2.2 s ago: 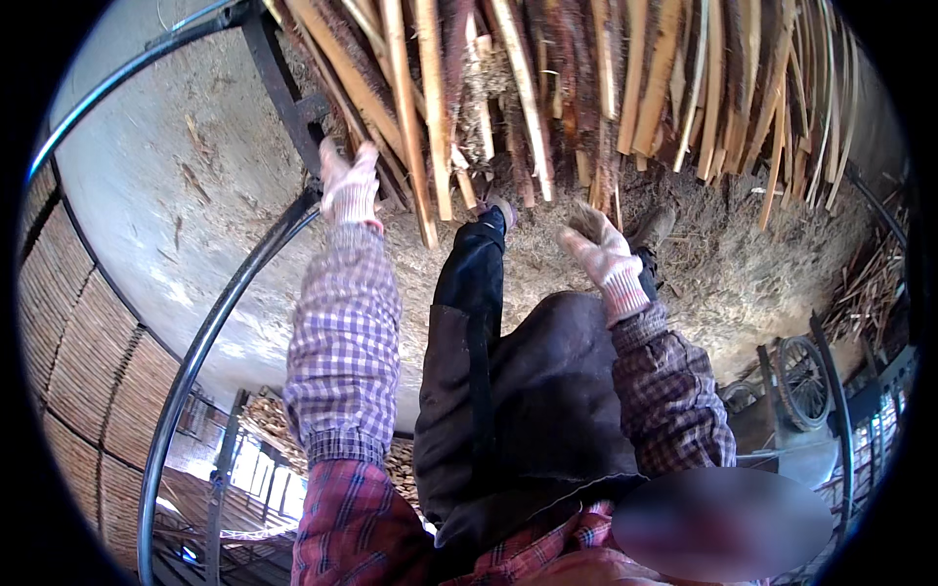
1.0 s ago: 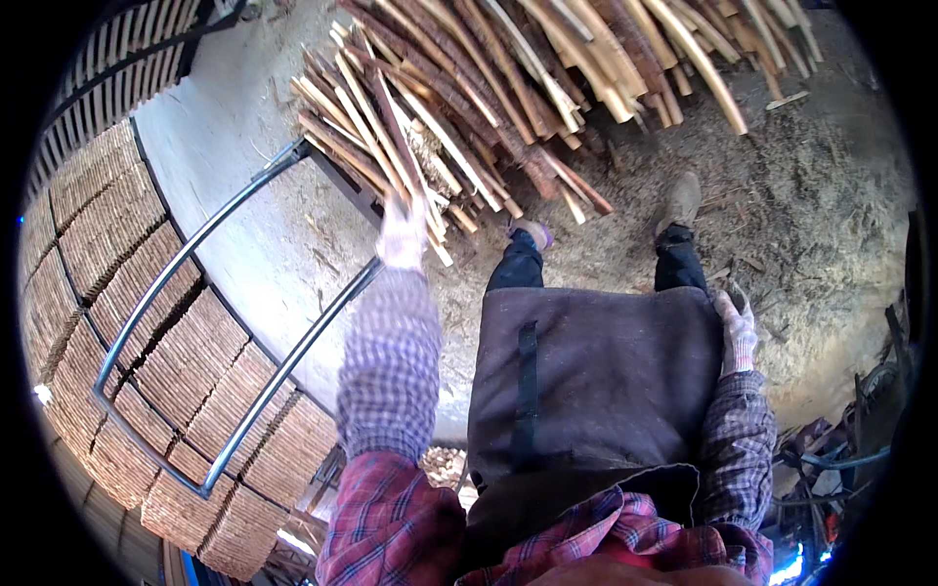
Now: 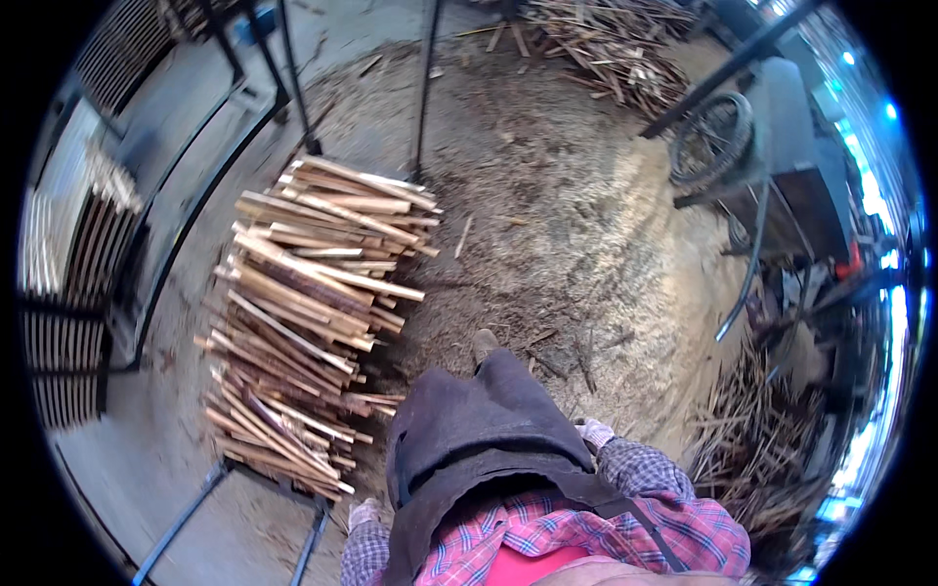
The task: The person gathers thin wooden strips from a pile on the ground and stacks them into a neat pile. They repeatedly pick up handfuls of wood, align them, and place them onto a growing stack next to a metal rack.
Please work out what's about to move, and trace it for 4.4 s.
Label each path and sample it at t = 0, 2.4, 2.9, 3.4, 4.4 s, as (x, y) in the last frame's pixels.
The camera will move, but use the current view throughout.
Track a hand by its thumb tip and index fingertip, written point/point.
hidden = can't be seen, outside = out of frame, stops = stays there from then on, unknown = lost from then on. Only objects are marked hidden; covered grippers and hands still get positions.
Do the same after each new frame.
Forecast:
left hand: (374, 503)/(365, 497) (545, 77)/(531, 81) (535, 49)/(524, 53) (562, 60)/(553, 63) (568, 52)/(559, 54)
right hand: (572, 436)/(566, 427) (648, 87)/(656, 104) (634, 81)/(651, 91) (635, 83)/(648, 94) (644, 81)/(654, 91)

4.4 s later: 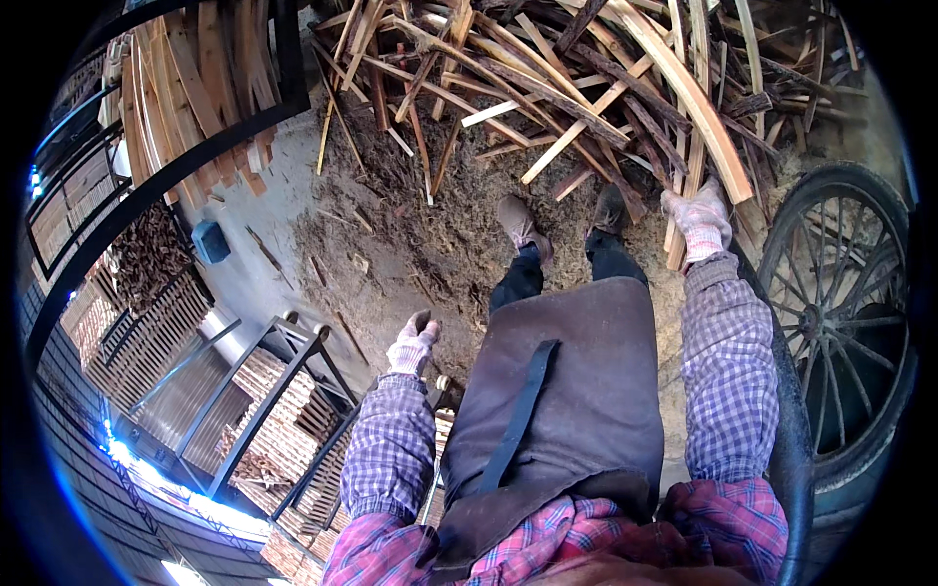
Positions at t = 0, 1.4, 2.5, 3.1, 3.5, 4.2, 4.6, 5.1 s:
bunch of long pale and bark-covered wooden strips: (692, 146) (663, 244) (679, 228) (744, 352) (717, 398) (599, 79) (599, 111) (599, 111)
small bunch of pale wooden strips: (361, 32) (366, 25) (402, 29) (503, 128) (464, 150) (564, 113) (569, 130) (569, 130)
wide curved pale wooden slat: (686, 91) (686, 91) (686, 91) (686, 91) (686, 91) (686, 91) (686, 91) (723, 65)
left hand: (433, 325)/(426, 314) (362, 30)/(369, 33) (418, 70)/(407, 73) (588, 217)/(583, 221) (533, 222)/(534, 225) (617, 168)/(597, 173) (582, 191)/(563, 192) (504, 172)/(516, 182)
right hand: (671, 201)/(716, 183) (631, 278)/(645, 282) (649, 254)/(675, 247) (707, 423)/(727, 400) (678, 476)/(698, 461) (631, 139)/(651, 99) (657, 136)/(665, 79) (684, 61)/(685, 15)

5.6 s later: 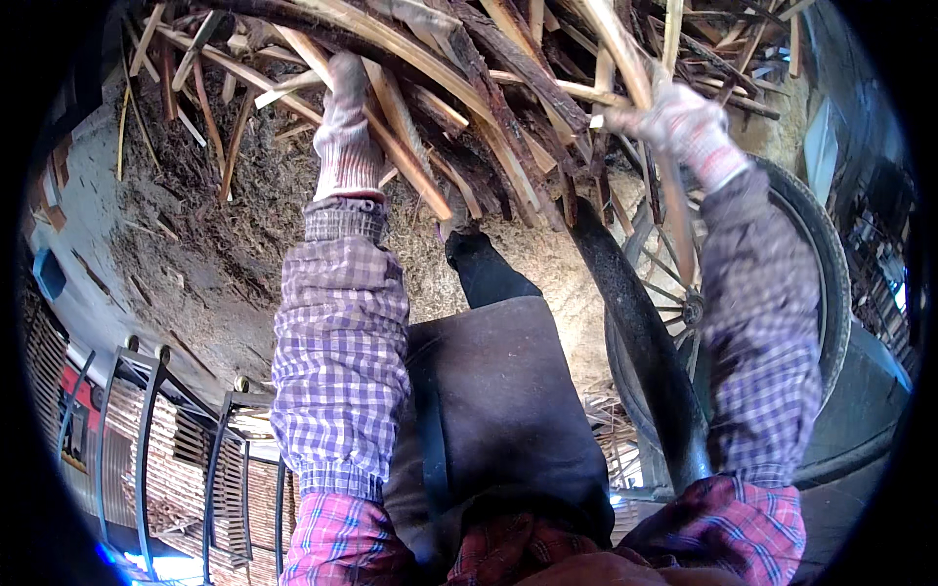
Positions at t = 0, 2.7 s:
left hand: (339, 81)/(354, 92) (421, 147)/(410, 122)
right hand: (605, 99)/(642, 61) outside

